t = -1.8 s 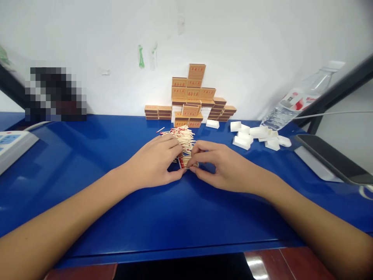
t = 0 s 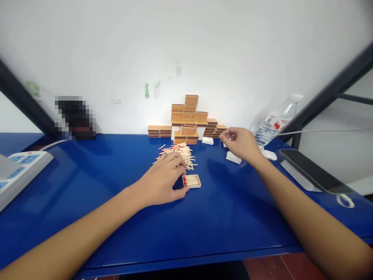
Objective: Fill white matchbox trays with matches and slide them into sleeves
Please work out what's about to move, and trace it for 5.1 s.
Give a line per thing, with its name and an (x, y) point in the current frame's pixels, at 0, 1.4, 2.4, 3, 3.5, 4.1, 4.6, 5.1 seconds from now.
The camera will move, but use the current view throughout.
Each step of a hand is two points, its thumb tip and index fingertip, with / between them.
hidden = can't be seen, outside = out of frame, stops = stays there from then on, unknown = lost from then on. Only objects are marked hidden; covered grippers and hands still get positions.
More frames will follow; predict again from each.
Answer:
white matchbox tray: (192, 181) (182, 153) (183, 151) hidden hidden hidden hidden hidden
orange matchbox sleeve: (212, 121) (196, 148) (196, 150) (182, 156) (177, 151) (152, 126) (156, 123) (154, 127)
left hand: (188, 186)/(186, 178) (179, 159)/(177, 151) (179, 159)/(178, 148) (184, 169)/(182, 146) (180, 157)/(175, 140) (156, 126)/(152, 123) (163, 121)/(156, 122) (163, 129)/(158, 129)
right hand: (221, 137)/(221, 139) (202, 146)/(207, 153) (200, 150)/(206, 156) (188, 164)/(179, 148) (191, 159)/(185, 150) (197, 155)/(194, 157) (198, 153)/(195, 154) (205, 149)/(203, 151)

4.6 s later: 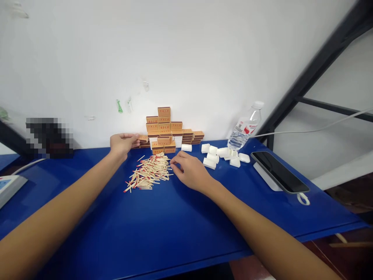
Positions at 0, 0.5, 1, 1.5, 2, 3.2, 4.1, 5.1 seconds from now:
white matchbox tray: (186, 147) (186, 147) (186, 148) (164, 199) (166, 199) (167, 202) (163, 192) (164, 194)
red-tipped wooden match: hidden hidden hidden hidden (152, 160) (166, 204) (163, 194) hidden
left hand: (141, 135)/(134, 135) (138, 143)/(135, 143) (141, 168)/(142, 165) (162, 209)/(153, 202) (162, 208)/(153, 200) (163, 209)/(158, 200) (159, 198)/(151, 194) (160, 201)/(155, 196)
right hand: (173, 165)/(171, 166) (182, 159)/(180, 161) (192, 151)/(191, 152) (165, 187)/(167, 189) (153, 160)/(155, 163) (168, 176)/(171, 172) (173, 176)/(179, 178) (162, 197)/(163, 197)

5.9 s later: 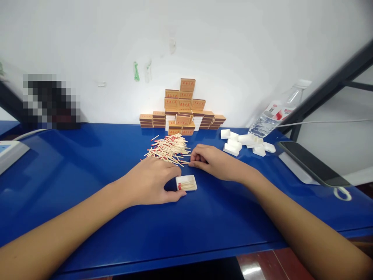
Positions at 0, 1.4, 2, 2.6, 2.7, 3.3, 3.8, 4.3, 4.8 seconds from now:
white matchbox tray: (186, 183) (183, 175) (184, 177) (184, 177) (184, 177) (185, 184) (182, 177) (186, 182) (182, 176)
left hand: (182, 190)/(175, 181) (180, 182)/(170, 177) (180, 183)/(171, 177) (181, 185)/(172, 177) (181, 184)/(171, 177) (181, 191)/(172, 183) (180, 184)/(168, 178) (182, 189)/(174, 181) (180, 182)/(168, 177)
right hand: (190, 162)/(195, 164) (186, 177)/(192, 179) (193, 158)/(196, 162) (189, 160)/(192, 162) (190, 159)/(193, 162) (180, 164)/(184, 164) (185, 166)/(190, 171) (190, 155)/(192, 158) (186, 172)/(189, 176)

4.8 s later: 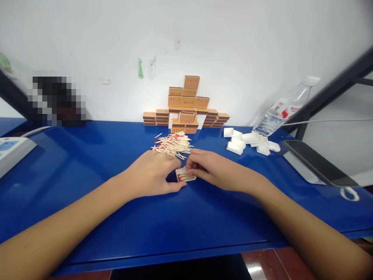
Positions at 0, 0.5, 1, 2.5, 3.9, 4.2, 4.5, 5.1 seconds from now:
white matchbox tray: (186, 174) (186, 175) (195, 187) (188, 175) (191, 180) (187, 172) stops
left hand: (183, 180)/(172, 175) (184, 181)/(172, 176) (189, 194)/(180, 185) (185, 182)/(175, 175) (188, 187)/(178, 180) (184, 180)/(174, 174) stops
right hand: (190, 170)/(193, 174) (194, 159)/(196, 164) (181, 158)/(186, 157) (200, 150)/(202, 154) (196, 152)/(197, 155) (199, 151)/(201, 155) (199, 155)/(199, 153) (191, 169)/(193, 172)

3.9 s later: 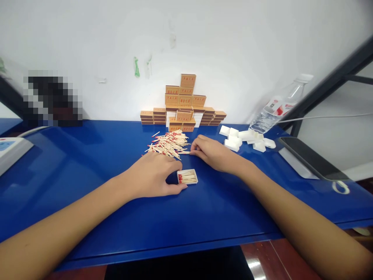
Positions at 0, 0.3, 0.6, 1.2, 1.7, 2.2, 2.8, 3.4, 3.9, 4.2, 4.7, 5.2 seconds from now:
white matchbox tray: (187, 177) (184, 170) (184, 170) (183, 170) (183, 171) (186, 173) (183, 172) (186, 172) (182, 163) (182, 164) (185, 170) (192, 183)
left hand: (184, 185)/(175, 178) (181, 178)/(171, 172) (180, 178)/(171, 172) (180, 177)/(171, 170) (181, 177)/(172, 171) (182, 181)/(173, 174) (181, 179)/(173, 172) (183, 179)/(174, 173) (179, 170)/(167, 167) (179, 170)/(169, 166) (182, 177)/(172, 172) (187, 190)/(178, 184)
right hand: (192, 150)/(194, 153) (195, 150)/(197, 153) (196, 153)/(196, 151) (187, 166)/(189, 170) (189, 167)/(193, 170) (188, 156)/(192, 158) (185, 160)/(188, 163) (188, 149)/(191, 150) (182, 148)/(183, 150) (180, 159)/(181, 159) (187, 150)/(190, 152) (186, 149)/(187, 152)

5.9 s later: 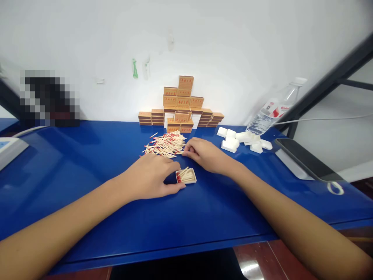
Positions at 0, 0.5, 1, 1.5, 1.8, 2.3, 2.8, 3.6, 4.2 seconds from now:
white matchbox tray: (186, 177) (179, 165) stops
left hand: (182, 183)/(173, 177) (177, 172)/(166, 167) (177, 173)/(169, 167) (178, 173)/(167, 167) (178, 173)/(167, 168) (179, 174)/(169, 167) (178, 175)/(167, 169) (177, 174)/(169, 169) (177, 175)/(170, 168)
right hand: (183, 152)/(188, 154) (183, 161)/(187, 164) (185, 164)/(183, 161) (188, 166)/(185, 168) (193, 166)/(188, 167) (187, 169)/(186, 169) (188, 170)/(186, 171) (186, 165)/(184, 169) (188, 168)/(192, 170)

